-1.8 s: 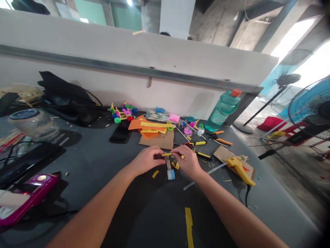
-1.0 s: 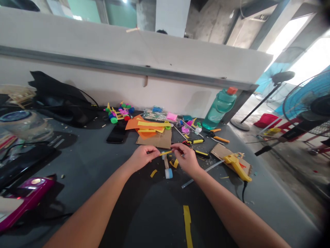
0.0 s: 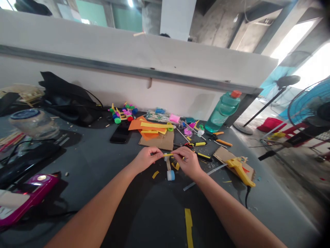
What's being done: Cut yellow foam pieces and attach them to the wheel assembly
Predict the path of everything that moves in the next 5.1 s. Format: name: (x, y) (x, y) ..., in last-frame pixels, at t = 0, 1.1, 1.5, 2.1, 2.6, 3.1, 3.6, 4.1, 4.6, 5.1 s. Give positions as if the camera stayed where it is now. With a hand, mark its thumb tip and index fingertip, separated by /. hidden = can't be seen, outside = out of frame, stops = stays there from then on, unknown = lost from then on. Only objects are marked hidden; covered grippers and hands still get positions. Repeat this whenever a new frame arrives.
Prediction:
right hand: (175, 154)/(171, 154) (175, 154)/(171, 156) (175, 155)/(171, 156) (181, 154)/(175, 147) (177, 157)/(175, 155) (176, 154)/(174, 155) (176, 154)/(175, 156) (176, 154)/(175, 156) (177, 154)/(175, 154) (180, 156)/(173, 151)

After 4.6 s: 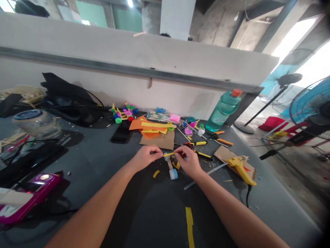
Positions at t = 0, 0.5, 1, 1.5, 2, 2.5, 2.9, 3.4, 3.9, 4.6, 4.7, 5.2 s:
right hand: (177, 154)/(175, 154) (180, 156)/(173, 150) (175, 153)/(171, 154) (175, 152)/(171, 154) (175, 153)/(171, 156) (178, 153)/(173, 150) (179, 155)/(172, 153) (175, 158)/(174, 162) (179, 153)/(174, 153) (178, 156)/(175, 157) stops

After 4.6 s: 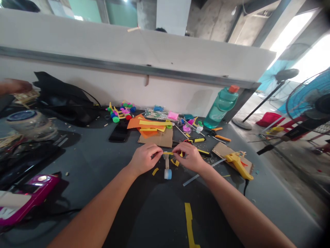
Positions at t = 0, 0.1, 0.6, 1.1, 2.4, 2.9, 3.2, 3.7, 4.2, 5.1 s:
left hand: (161, 152)/(162, 155) (161, 152)/(162, 155) (163, 155)/(162, 155) (166, 158)/(163, 155) (170, 160)/(165, 160) (170, 159)/(165, 161) (170, 159)/(164, 161) (168, 161)/(165, 158) (167, 162)/(164, 155) (169, 161)/(165, 159)
right hand: (176, 154)/(174, 154) (176, 153)/(174, 155) (176, 154)/(174, 155) (175, 156)/(172, 155) (175, 155)/(170, 158) (175, 155)/(169, 158) (175, 155)/(170, 158) (180, 157)/(172, 148) (178, 158)/(171, 151) (173, 155)/(169, 158)

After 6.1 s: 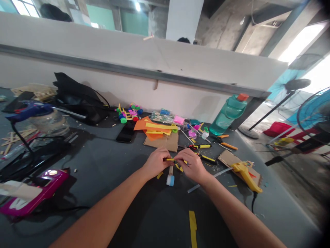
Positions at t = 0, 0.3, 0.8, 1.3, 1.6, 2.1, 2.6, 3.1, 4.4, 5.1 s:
left hand: (174, 163)/(170, 164) (175, 163)/(170, 164) (174, 163)/(169, 164) (174, 163)/(169, 164) (174, 163)/(169, 164) (171, 161)/(170, 158) (165, 155)/(165, 158) (175, 163)/(172, 162) (174, 162)/(170, 164) (175, 163)/(170, 165)
right hand: (179, 159)/(174, 161) (179, 160)/(174, 161) (179, 160)/(174, 157) (178, 161)/(174, 162) (178, 161)/(175, 162) (183, 163)/(177, 153) (182, 164)/(176, 156) (178, 161)/(174, 159) stops

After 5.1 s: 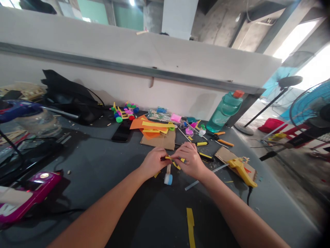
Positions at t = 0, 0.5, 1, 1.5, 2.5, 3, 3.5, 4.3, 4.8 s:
thin yellow foam-covered stick: (169, 158) (168, 158) (170, 157) (158, 144) (172, 133) stops
craft-stick and bottle-cap wheel assembly: (169, 173) (168, 174) (168, 173) (162, 158) (163, 138) stops
small curved yellow foam scrap: (156, 175) (156, 175) (156, 175) (156, 175) (156, 175) (156, 175) (156, 175) (174, 155) (174, 154)
left hand: (172, 161)/(167, 163) (172, 161)/(167, 164) (171, 162)/(168, 161) (158, 148)/(156, 150) (144, 143)/(147, 140) (151, 144)/(149, 151) (164, 156)/(165, 158) (170, 159)/(176, 154) (177, 163)/(176, 169)
right hand: (175, 158)/(171, 159) (175, 158)/(171, 160) (177, 154)/(175, 149) (181, 150)/(181, 144) (172, 139)/(171, 137) (187, 146)/(184, 144) (181, 166)/(179, 168) (189, 156)/(190, 157) (180, 161)/(183, 162)

